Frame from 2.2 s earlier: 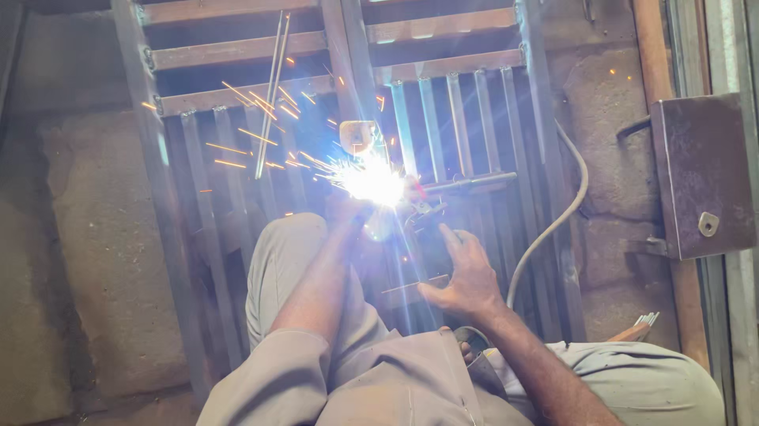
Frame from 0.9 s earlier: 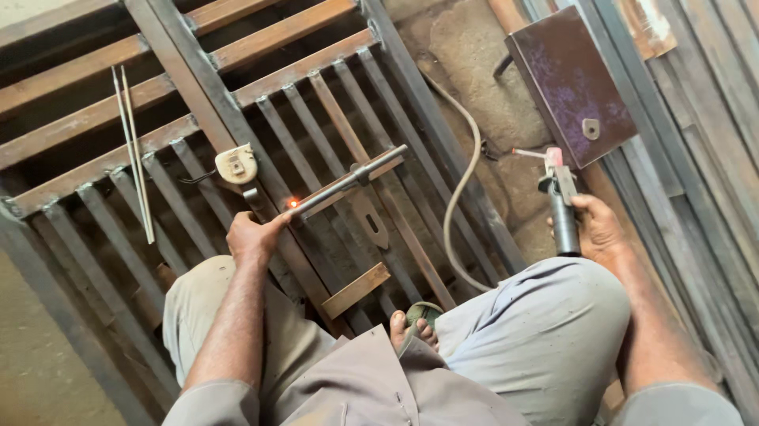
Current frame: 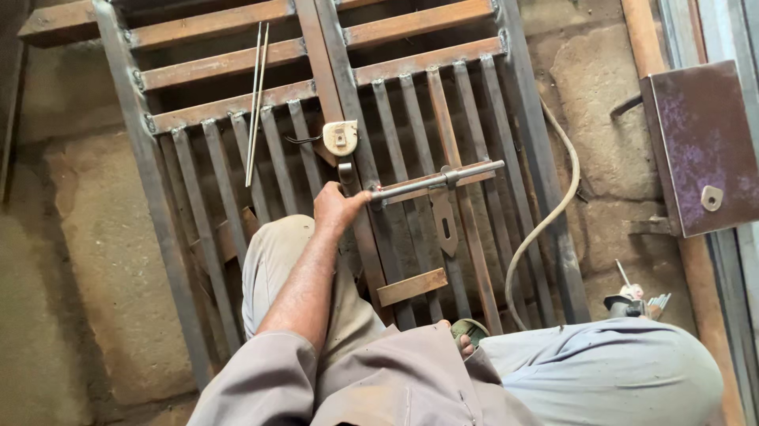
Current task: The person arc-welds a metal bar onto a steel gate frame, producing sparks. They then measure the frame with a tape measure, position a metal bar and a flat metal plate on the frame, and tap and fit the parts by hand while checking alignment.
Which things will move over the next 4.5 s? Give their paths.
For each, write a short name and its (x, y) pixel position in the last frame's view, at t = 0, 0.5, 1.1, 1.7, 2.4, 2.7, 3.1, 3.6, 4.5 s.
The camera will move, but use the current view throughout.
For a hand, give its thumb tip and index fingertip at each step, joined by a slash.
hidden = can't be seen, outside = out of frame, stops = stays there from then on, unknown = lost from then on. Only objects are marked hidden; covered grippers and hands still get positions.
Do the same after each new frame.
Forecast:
welding electrode holder: (629, 303) hidden hidden hidden (600, 308) stops
cream and green tape measure: (340, 137) (326, 142) (320, 144) (336, 149) (351, 230) (319, 202) (312, 188) (364, 222) (436, 245)
steel sliding bolt with slotted hasp: (436, 181) (418, 189) stops
small steel ring socket: (346, 172) hidden hidden hidden hidden (362, 279) (362, 276) stops
left hand: (369, 192)/(339, 186) (344, 181)/(330, 126) (349, 172)/(325, 132) (348, 174)/(339, 136) (360, 245)/(339, 212) (336, 213)/(311, 189) (313, 187)/(315, 182) (371, 223)/(368, 220) (316, 184)/(320, 189)
right hand: (661, 288)/(649, 288) (541, 282)/(549, 258) (522, 286)/(528, 266) (528, 285)/(535, 265) (356, 265)/(361, 243) (357, 290)/(360, 279) (361, 279)/(360, 268) (374, 257)/(383, 210) (446, 261)/(444, 238)

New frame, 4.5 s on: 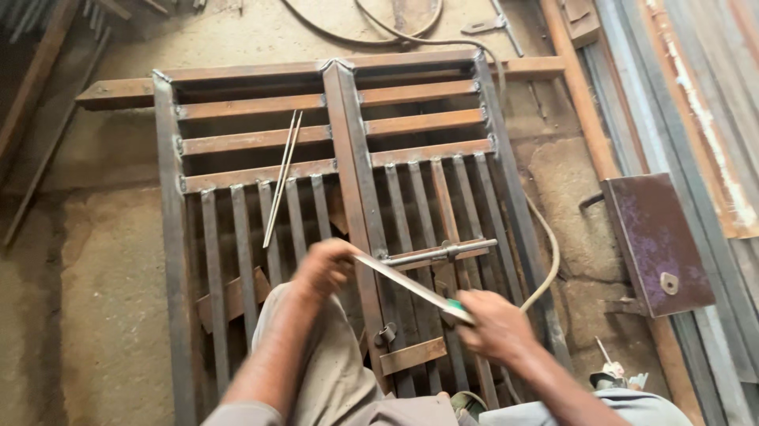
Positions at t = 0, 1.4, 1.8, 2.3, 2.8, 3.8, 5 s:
cream and green tape measure: (460, 312) (412, 305) (411, 314) (410, 310) (412, 314) (413, 316) (493, 290)
left hand: (349, 248)/(351, 252) (360, 249)/(350, 219) (358, 251)/(349, 221) (392, 279)/(381, 272) (403, 300)/(401, 305) (407, 302)/(401, 306) (427, 305)/(418, 298)
right hand: (467, 329)/(465, 306) (409, 306)/(411, 292) (407, 317)/(409, 300) (402, 312)/(405, 300) (404, 315)/(407, 303) (410, 316)/(410, 305) (491, 290)/(493, 281)

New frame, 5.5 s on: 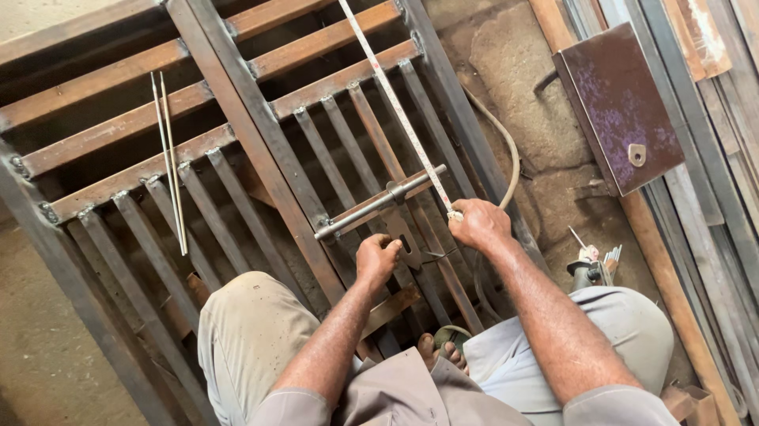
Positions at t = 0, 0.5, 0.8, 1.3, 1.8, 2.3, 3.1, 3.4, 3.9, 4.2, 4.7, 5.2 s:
cream and green tape measure: (457, 217) (458, 216) (458, 216) (459, 215) (459, 215) (455, 214) (456, 215) (456, 216) (455, 214) (384, 241) (378, 265) (378, 265)
left hand: (399, 242)/(392, 241) (398, 241)/(395, 242) (398, 241)/(396, 241) (398, 241)/(394, 240) (400, 239)/(394, 238) (403, 195)/(401, 188) (406, 190)/(407, 187) (405, 189)/(407, 186) (409, 254)/(393, 239) (315, 223)/(313, 224) (292, 212)/(296, 213) (300, 214)/(301, 216)
right hand: (454, 220)/(454, 206) (457, 220)/(457, 205) (457, 220)/(458, 204) (457, 219)/(458, 203) (455, 219)/(457, 204) (452, 219)/(453, 205) (455, 221)/(455, 205) (455, 221)/(456, 205) (448, 217)/(449, 203) (377, 244)/(380, 230) (372, 270)/(375, 256) (372, 271)/(374, 255)

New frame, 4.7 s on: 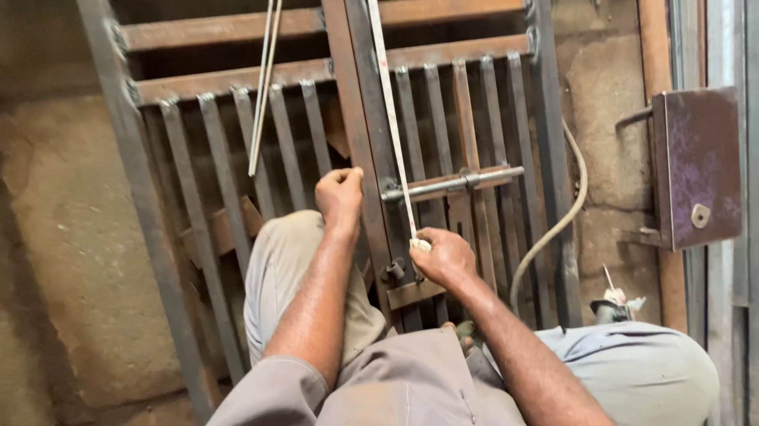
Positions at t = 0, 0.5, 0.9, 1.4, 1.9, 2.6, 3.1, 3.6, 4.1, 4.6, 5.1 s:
cream and green tape measure: (421, 246) (422, 247) (423, 247) (423, 248) (424, 249) (424, 252) (436, 244) (506, 223) (498, 228) stops
left hand: (357, 169)/(357, 172) (363, 174)/(361, 177) (364, 174)/(362, 177) (367, 177)/(363, 179) (369, 175)/(361, 177) (359, 173)/(345, 166) (356, 155)/(344, 156) (351, 149)/(338, 149) (342, 154)/(328, 155) stops
right hand: (415, 249)/(419, 237) (417, 250)/(419, 236) (417, 250)/(419, 237) (418, 250)/(420, 237) (418, 252)/(420, 238) (419, 253)/(422, 239) (431, 243)/(433, 234) (507, 226)/(506, 216) (500, 230)/(499, 219) stops

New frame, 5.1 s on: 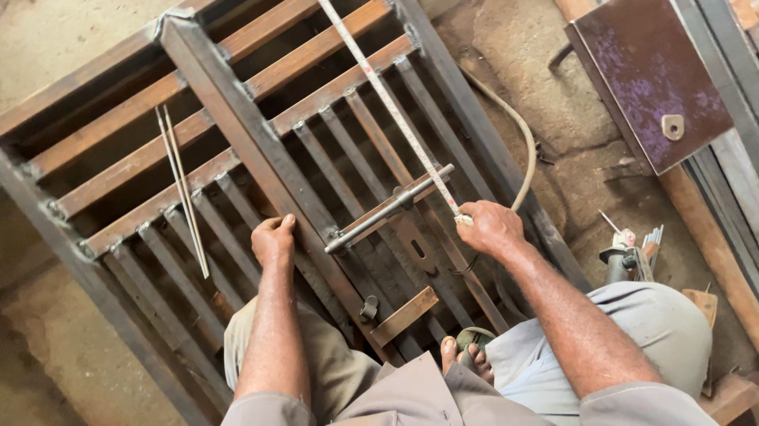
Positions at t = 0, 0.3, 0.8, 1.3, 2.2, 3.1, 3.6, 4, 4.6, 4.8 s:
cream and green tape measure: (465, 220) (465, 223) (412, 289) (370, 290) (291, 186) (285, 193) stops
left hand: (292, 213)/(282, 216) (295, 209)/(285, 211) (294, 217)/(289, 217) (367, 273)/(370, 270) (300, 179)/(281, 167) (395, 195)/(400, 196) (400, 202)/(400, 197) (405, 200)/(399, 196) stops
right hand: (462, 223)/(462, 209) (459, 228)/(459, 206) (404, 285)/(404, 263) (382, 300)/(381, 263) (427, 297)/(425, 274) (421, 264)/(432, 237) (413, 266)/(424, 241) (414, 266)/(430, 248) stops

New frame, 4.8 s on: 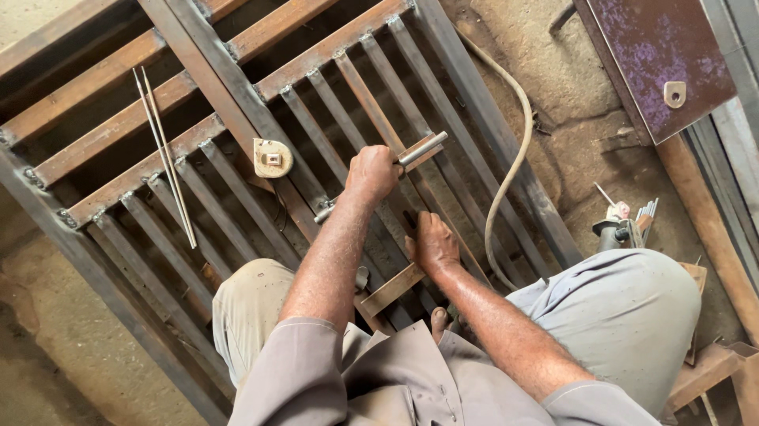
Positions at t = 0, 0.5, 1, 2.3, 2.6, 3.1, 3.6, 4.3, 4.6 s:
steel sliding bolt with slotted hasp: (381, 178) (380, 178) (380, 179) (380, 180) (380, 180) (381, 179) (386, 177) (347, 202) (342, 203)
left hand: (399, 172)/(392, 166) (398, 175)/(393, 167) (401, 172)/(395, 170) (404, 171)/(394, 169) (404, 173)/(394, 170) (399, 169)/(391, 169) (405, 167)/(407, 165) stops
right hand: (407, 240)/(421, 224) (408, 241)/(421, 223) (407, 241)/(421, 223) (407, 242)/(420, 225) (408, 242)/(421, 225) (407, 239)/(420, 222) (421, 229)/(422, 217) (394, 248)/(396, 253) (389, 250)/(389, 256)

